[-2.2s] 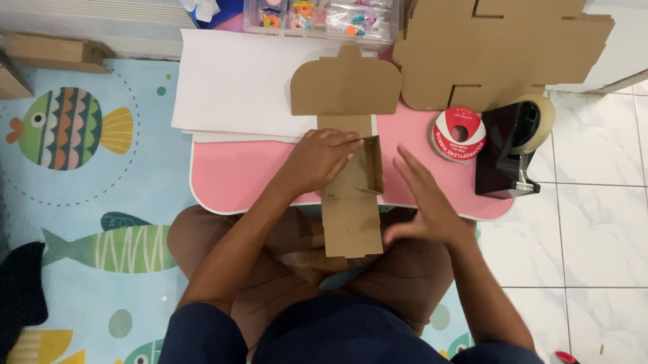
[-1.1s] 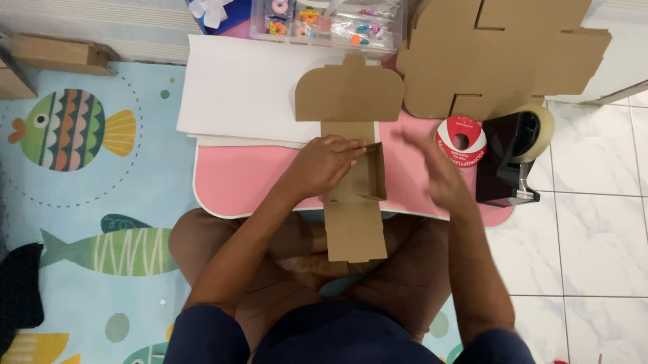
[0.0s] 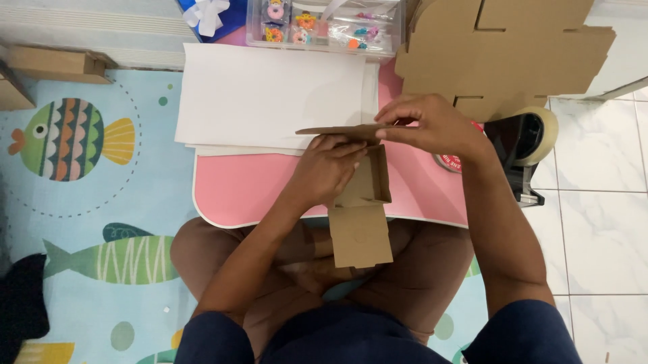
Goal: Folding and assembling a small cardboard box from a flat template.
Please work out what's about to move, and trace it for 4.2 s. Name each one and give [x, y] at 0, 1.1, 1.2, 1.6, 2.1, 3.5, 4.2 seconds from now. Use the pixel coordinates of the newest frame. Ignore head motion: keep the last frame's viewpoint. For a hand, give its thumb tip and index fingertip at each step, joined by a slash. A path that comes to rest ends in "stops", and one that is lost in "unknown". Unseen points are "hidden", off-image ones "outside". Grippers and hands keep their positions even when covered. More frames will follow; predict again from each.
left hand: [356, 163]/[364, 152] [332, 146]/[335, 137] [332, 147]/[335, 137] [333, 148]/[334, 135] [333, 149]/[335, 136] [340, 152]/[304, 133] [340, 121]/[325, 121]
right hand: [382, 140]/[382, 130] [436, 142]/[446, 113] [452, 148]/[450, 150] [405, 157]/[400, 147] [386, 155]/[385, 149] [386, 150]/[416, 129] [393, 120]/[413, 134]

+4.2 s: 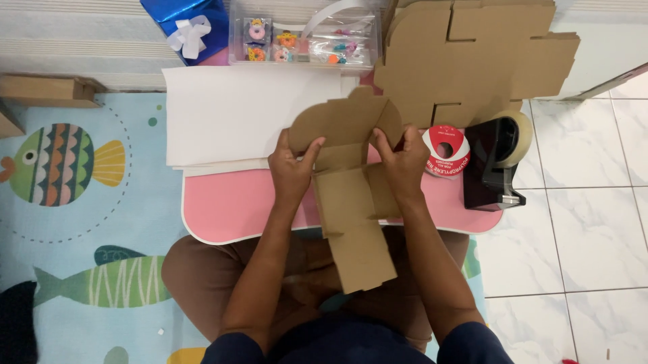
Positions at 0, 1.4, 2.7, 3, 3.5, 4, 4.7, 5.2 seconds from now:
small brown cardboard box template: [346, 187] [367, 194] [338, 175] [334, 164] [335, 164] [337, 164] [335, 162] [341, 165]
left hand: [322, 136]/[308, 136] [300, 132]/[326, 133] [339, 118]/[330, 98] [334, 106]/[312, 76] [316, 122]/[298, 81] [344, 221]/[293, 176] [293, 179]/[288, 156] [326, 191]/[312, 164]
right hand: [375, 132]/[395, 146] [394, 122]/[394, 127] [360, 111]/[361, 103] [369, 105]/[379, 72] [369, 102]/[374, 53] [384, 112]/[380, 63] [396, 167]/[391, 152] [367, 173]/[373, 147]

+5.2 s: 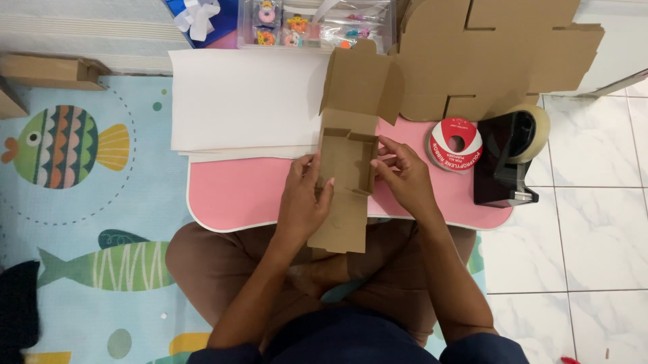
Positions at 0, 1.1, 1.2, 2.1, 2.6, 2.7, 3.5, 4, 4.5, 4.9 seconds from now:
left hand: [332, 181]/[319, 153] [334, 184]/[331, 180] [331, 182]/[333, 180] [352, 206]/[371, 178] [352, 207]/[369, 175] [353, 206]/[370, 175] [354, 202]/[371, 176] [345, 206]/[366, 175] [343, 206]/[366, 174] [352, 206]/[369, 175]
right hand: [375, 163]/[382, 137] [370, 185]/[369, 177] [367, 185]/[367, 177] [378, 182]/[383, 154] [320, 128]/[320, 126] [320, 126]/[323, 128] [323, 129]/[320, 126] [349, 63]/[353, 32] [359, 91]/[357, 57] [360, 125]/[352, 113]

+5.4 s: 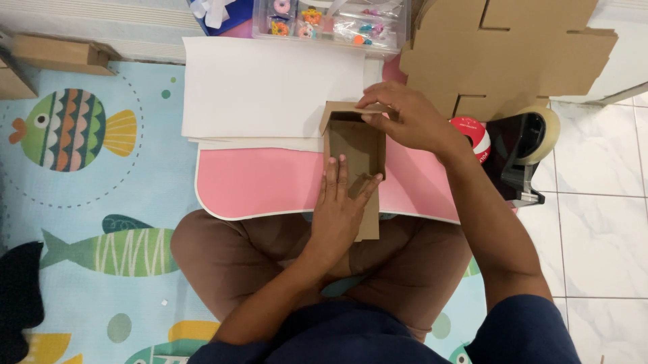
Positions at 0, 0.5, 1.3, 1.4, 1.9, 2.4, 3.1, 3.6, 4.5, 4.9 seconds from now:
small brown cardboard box template: [355, 150] [355, 148] [354, 154] [355, 154] [355, 157] [355, 165] [354, 166] [362, 162] [370, 159] [374, 155]
left hand: [362, 203]/[380, 174] [361, 201]/[379, 172] [360, 201]/[378, 172] [362, 201]/[378, 172] [360, 201]/[377, 177] [322, 153]/[318, 130] [329, 194]/[350, 131] [346, 188]/[347, 129] [362, 186]/[345, 133] [363, 188]/[346, 131]
right hand: [367, 119]/[359, 105] [376, 102]/[369, 107] [375, 141]/[357, 123] [373, 148]/[356, 125] [372, 164]/[357, 131] [369, 187]/[357, 142] [367, 187]/[351, 142] [383, 172]/[357, 140] [405, 219]/[404, 199] [409, 202]/[409, 189]

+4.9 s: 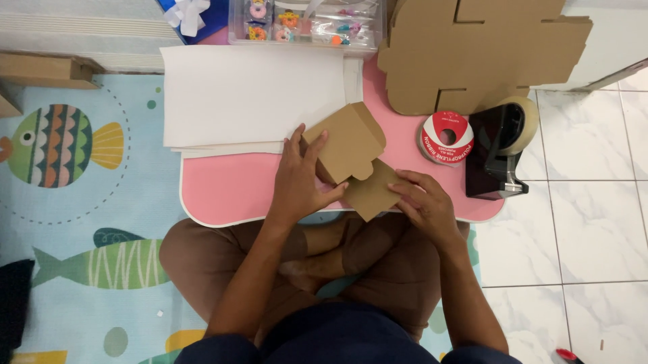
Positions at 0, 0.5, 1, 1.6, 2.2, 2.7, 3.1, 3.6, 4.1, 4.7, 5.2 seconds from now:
left hand: [344, 189]/[324, 133] [347, 183]/[325, 133] [345, 180]/[324, 132] [342, 175]/[323, 130] [342, 175]/[323, 129] [343, 178]/[324, 130] [342, 177]/[323, 129] [342, 178]/[324, 130] [341, 178]/[324, 131] [342, 180]/[325, 131] [340, 174]/[324, 131]
right hand: [392, 201]/[391, 188] [379, 177]/[386, 155] [389, 205]/[381, 194] [382, 221]/[375, 211] [377, 216]/[370, 203] [363, 199]/[366, 194] [366, 208]/[376, 206] [366, 202]/[364, 200] [416, 200]/[411, 194] [376, 187]/[378, 179] [369, 172]/[376, 159]

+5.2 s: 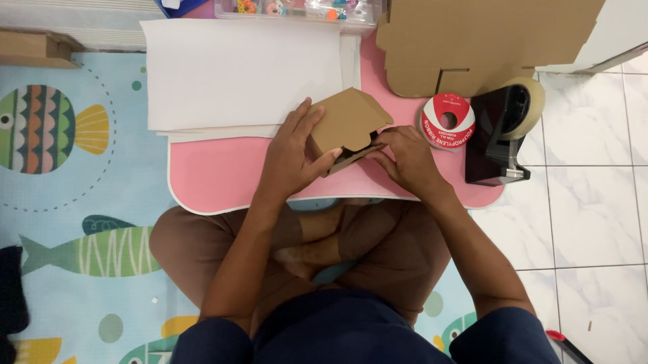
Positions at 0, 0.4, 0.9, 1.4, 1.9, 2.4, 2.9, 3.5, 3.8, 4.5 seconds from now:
small brown cardboard box template: [349, 128] [348, 126] [342, 123] [343, 117] [340, 108] [342, 109] [344, 111] [351, 122] stops
left hand: [339, 156]/[322, 110] [324, 142]/[322, 105] [324, 137]/[322, 85] [323, 122]/[312, 82] [321, 101]/[306, 70] [323, 110]/[309, 75] [329, 89]/[318, 82] [329, 146]/[325, 109] [343, 170]/[324, 147] [340, 164]/[322, 162]
right hand: [368, 154]/[376, 140] [369, 154]/[375, 140] [371, 154]/[376, 142] [370, 154]/[374, 141] [368, 154]/[371, 141] [367, 155]/[372, 143] [368, 154]/[372, 142] [368, 152]/[374, 140] [369, 153]/[379, 139] [406, 142]/[406, 130]

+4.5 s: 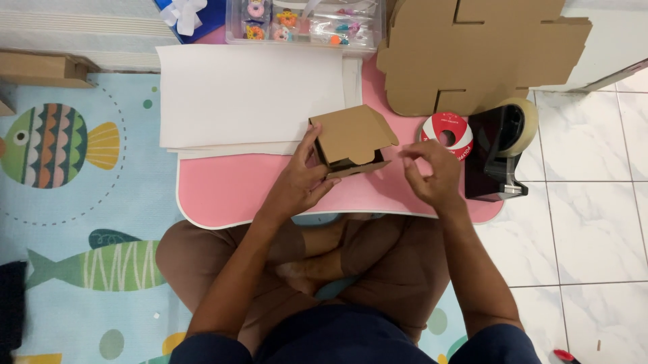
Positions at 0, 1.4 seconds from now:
right hand: [403, 160]/[404, 148] [401, 110]/[389, 102]

